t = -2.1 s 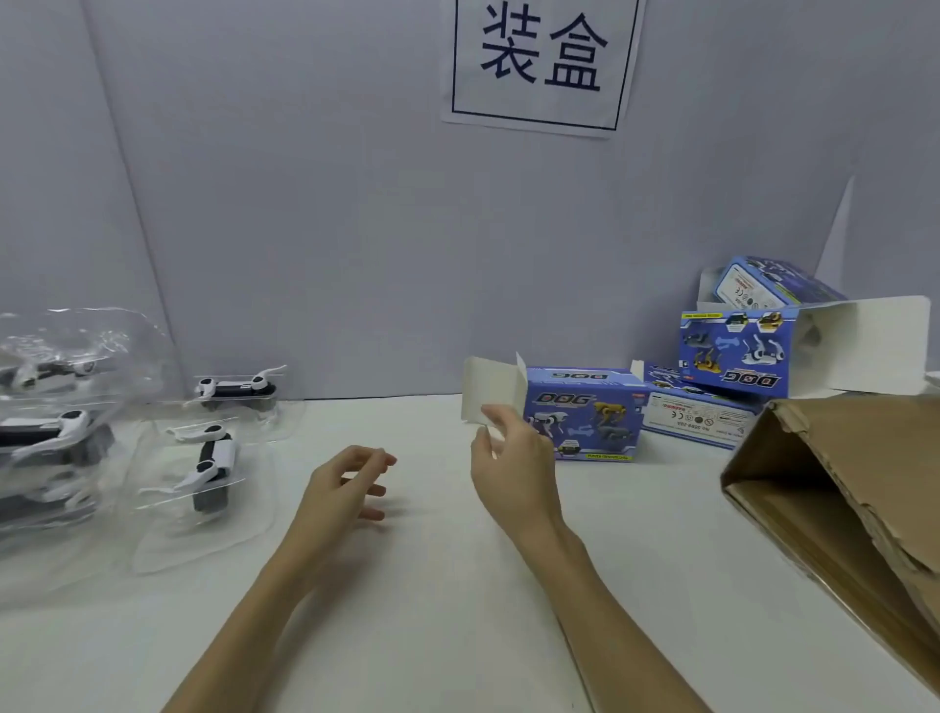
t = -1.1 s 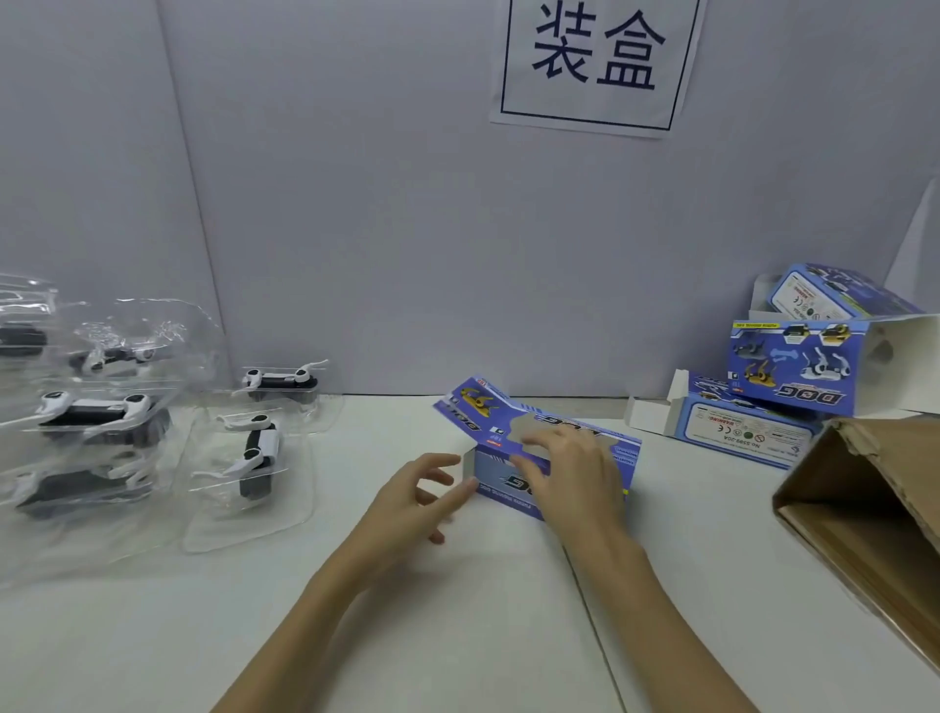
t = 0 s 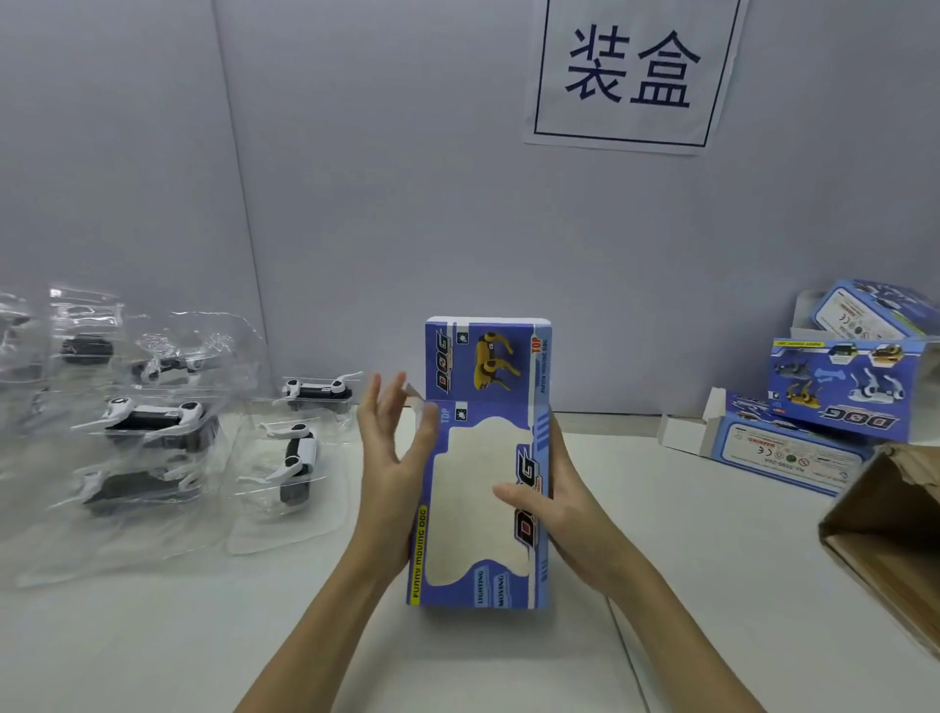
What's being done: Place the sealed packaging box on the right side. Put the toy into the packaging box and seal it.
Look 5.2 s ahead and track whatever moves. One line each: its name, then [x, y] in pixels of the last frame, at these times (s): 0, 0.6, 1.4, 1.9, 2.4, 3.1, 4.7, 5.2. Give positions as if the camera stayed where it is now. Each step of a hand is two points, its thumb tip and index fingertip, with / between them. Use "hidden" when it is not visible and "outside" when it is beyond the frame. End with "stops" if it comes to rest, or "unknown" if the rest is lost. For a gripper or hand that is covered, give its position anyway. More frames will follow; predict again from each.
blue DOG toy box: [482, 478] [509, 503] [515, 494] [514, 506] [511, 522] [480, 448] [479, 463] [473, 463]
left hand: [430, 404]/[391, 371] [466, 413]/[473, 402] [474, 414]/[458, 394] [468, 409]/[493, 402] [484, 426]/[494, 422] [498, 441]/[444, 405] [468, 482]/[452, 449] unknown
right hand: [493, 484]/[512, 413] [563, 414]/[532, 432] [581, 420]/[591, 386] [564, 420]/[550, 418] [567, 427]/[541, 422] [503, 446]/[539, 390] [507, 443]/[506, 409] [290, 459]/[277, 457]

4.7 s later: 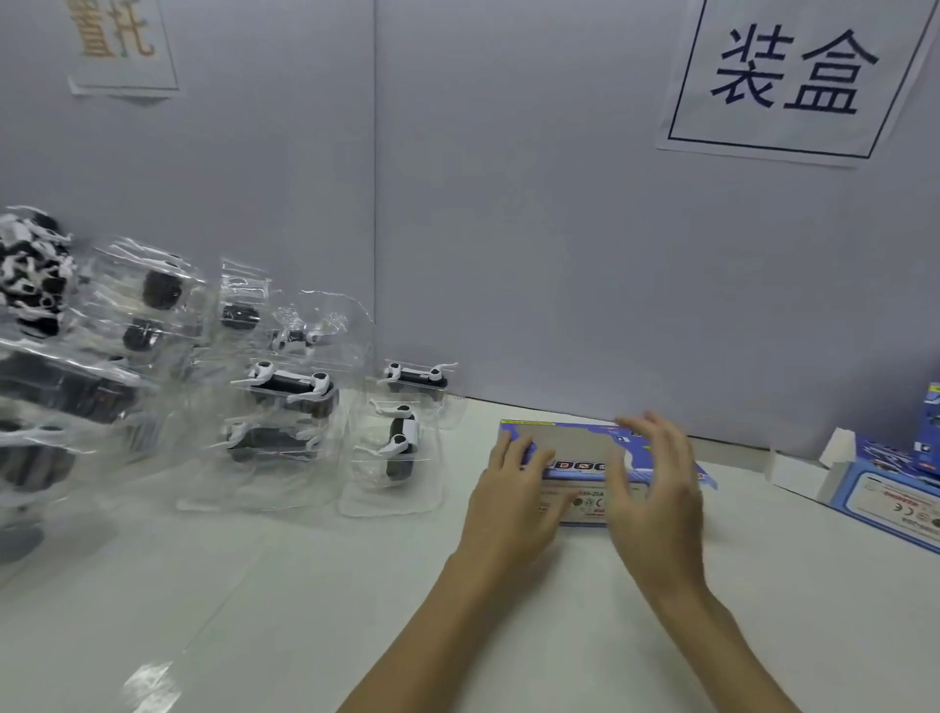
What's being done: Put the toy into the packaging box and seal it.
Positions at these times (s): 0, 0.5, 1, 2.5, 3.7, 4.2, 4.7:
blue DOG toy box: [587, 470] [579, 470] [572, 470] [466, 423] [548, 449] [557, 446] [571, 450]
robot dog toy in clear tray: [399, 447] [404, 452] [529, 371] [612, 530] [621, 528] [622, 526] [593, 495]
right hand: [619, 455]/[622, 421] [397, 438]/[385, 434] [530, 352]/[543, 343] [625, 538]/[598, 496] [622, 518]/[639, 481] [667, 475]/[658, 460] [639, 465]/[628, 474]

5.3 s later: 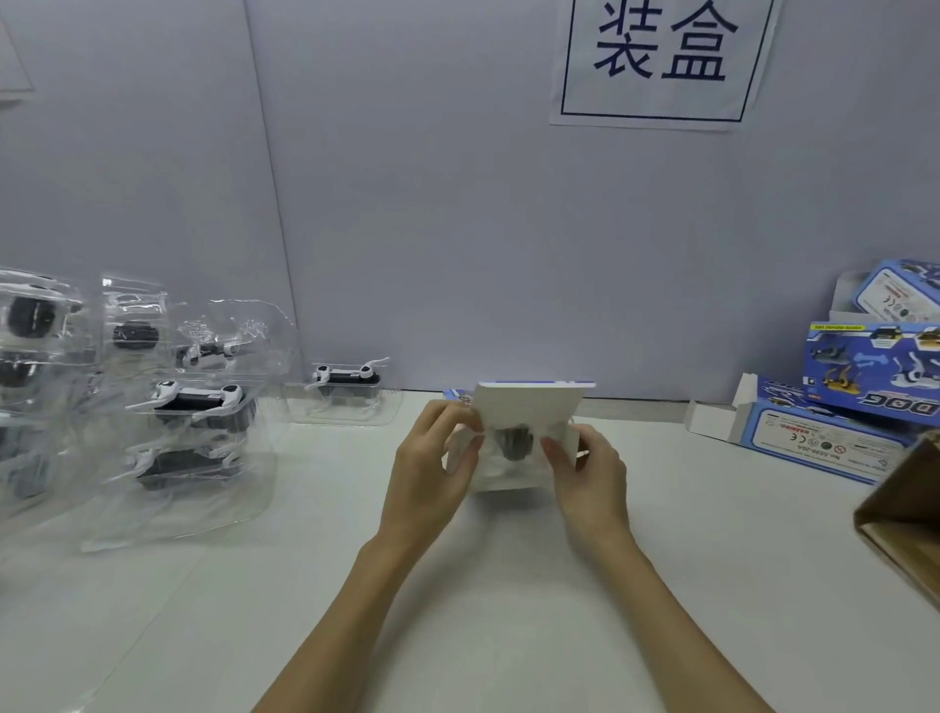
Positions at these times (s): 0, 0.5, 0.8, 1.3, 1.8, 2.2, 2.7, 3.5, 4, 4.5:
blue DOG toy box: [514, 434] [509, 465] [503, 469] [503, 470] [502, 476] [502, 477] [503, 477] [504, 457] [443, 443] [445, 450]
robot dog toy in clear tray: [514, 442] [502, 399] [500, 398] [507, 405] [506, 408] [501, 407] [498, 405] hidden hidden hidden
left hand: [474, 436]/[477, 429] [503, 416]/[466, 376] [490, 412]/[449, 356] [471, 388]/[479, 392] [470, 399]/[489, 398] [447, 382]/[484, 379] [444, 385]/[482, 385] [485, 408]/[427, 363] [503, 500]/[484, 369] [513, 503]/[489, 370]
right hand: [543, 437]/[550, 444] [547, 393]/[554, 365] [559, 394]/[535, 378] [559, 390]/[561, 340] [556, 386]/[521, 401] [549, 393]/[544, 354] [539, 384]/[542, 357] [525, 396]/[551, 384] [507, 433]/[513, 429] [512, 421]/[518, 371]

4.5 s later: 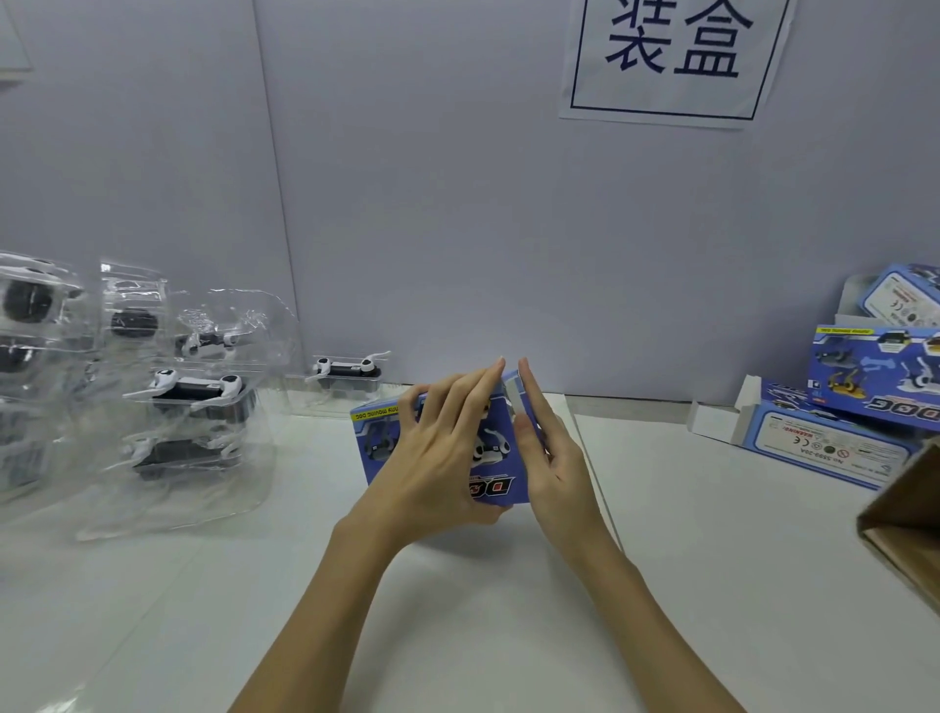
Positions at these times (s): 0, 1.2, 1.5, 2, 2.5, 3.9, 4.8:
blue DOG toy box: [448, 445] [434, 430] [435, 453] [438, 454] [419, 468] [395, 482] [476, 450]
left hand: [515, 501]/[494, 365] [521, 461]/[500, 365] [524, 447]/[495, 364] [529, 453]/[509, 387] [532, 472]/[507, 413] [508, 452]/[475, 391] [414, 396]/[441, 416]
right hand: [517, 418]/[524, 368] [527, 408]/[525, 366] [533, 403]/[515, 374] [542, 409]/[521, 374] [519, 424]/[499, 390] [488, 429]/[468, 386] [578, 395]/[547, 410]

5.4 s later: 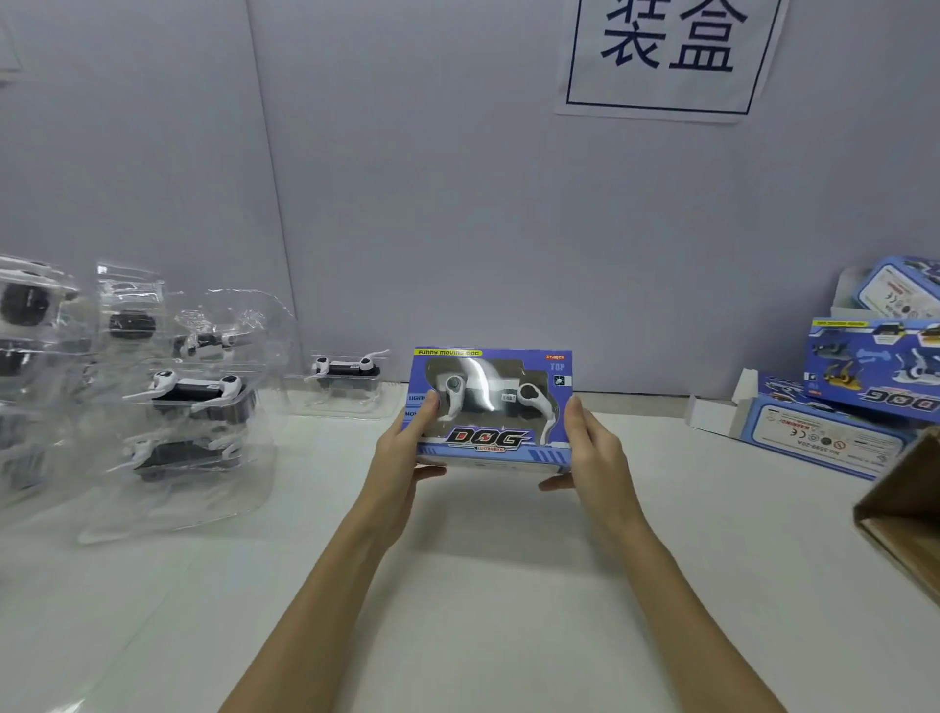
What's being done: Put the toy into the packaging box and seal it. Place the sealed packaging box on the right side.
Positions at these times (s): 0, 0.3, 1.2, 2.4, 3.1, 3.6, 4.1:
blue DOG toy box: [489, 409] [511, 418] [751, 302] hidden hidden hidden hidden
robot dog toy in clear tray: [491, 398] [509, 407] [755, 289] hidden hidden hidden hidden
blue DOG toy box: [824, 428] [824, 428] [824, 428] [716, 437] [584, 448] [499, 492] [510, 483]
left hand: [440, 395]/[450, 401] [461, 410]/[457, 401] [397, 383]/[421, 400] [491, 476]/[488, 474] [477, 457]/[486, 456] [426, 372]/[443, 355] [509, 416]/[494, 392]
right hand: [573, 401]/[548, 403] [561, 400]/[562, 402] [781, 343]/[762, 363] [625, 426]/[609, 415] [527, 425]/[516, 380] [535, 401]/[562, 343] [563, 395]/[535, 388]

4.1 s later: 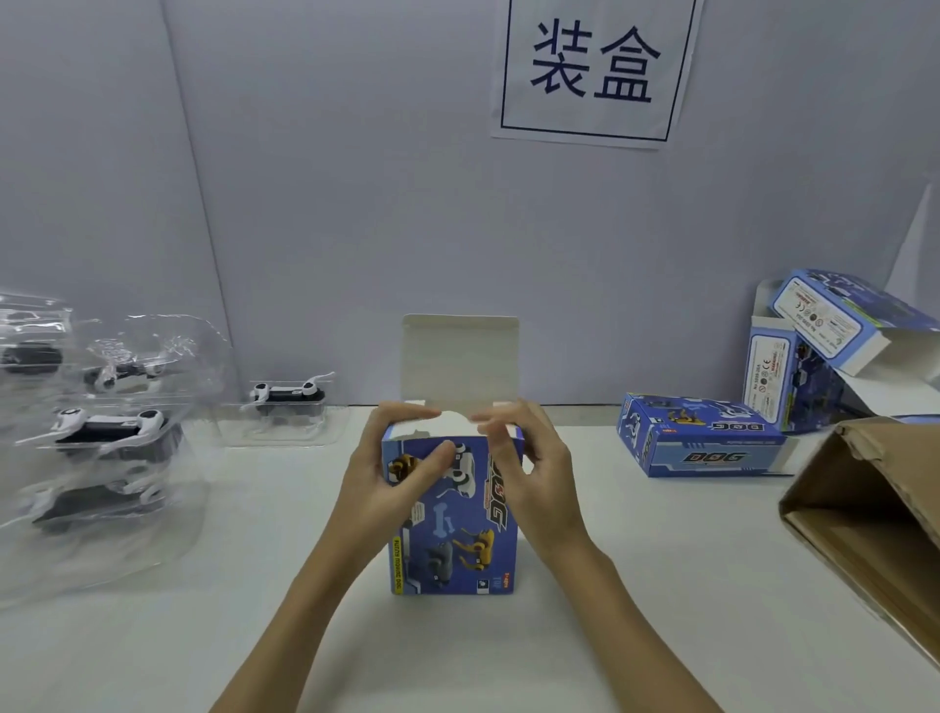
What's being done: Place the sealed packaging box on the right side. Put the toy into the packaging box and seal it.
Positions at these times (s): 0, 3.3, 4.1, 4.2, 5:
blue DOG toy box: [452, 507] [383, 458] [365, 435] stops
robot dog toy in clear tray: [110, 432] [352, 361] [489, 444] [489, 446] [505, 458]
left hand: [448, 439]/[433, 415] [426, 503]/[409, 438] [326, 458]/[355, 417] [325, 459]/[356, 418] [315, 442]/[337, 408]
right hand: [499, 415]/[475, 409] [398, 354]/[417, 333] [531, 475]/[514, 429] [528, 480]/[508, 430] [548, 496]/[519, 436]

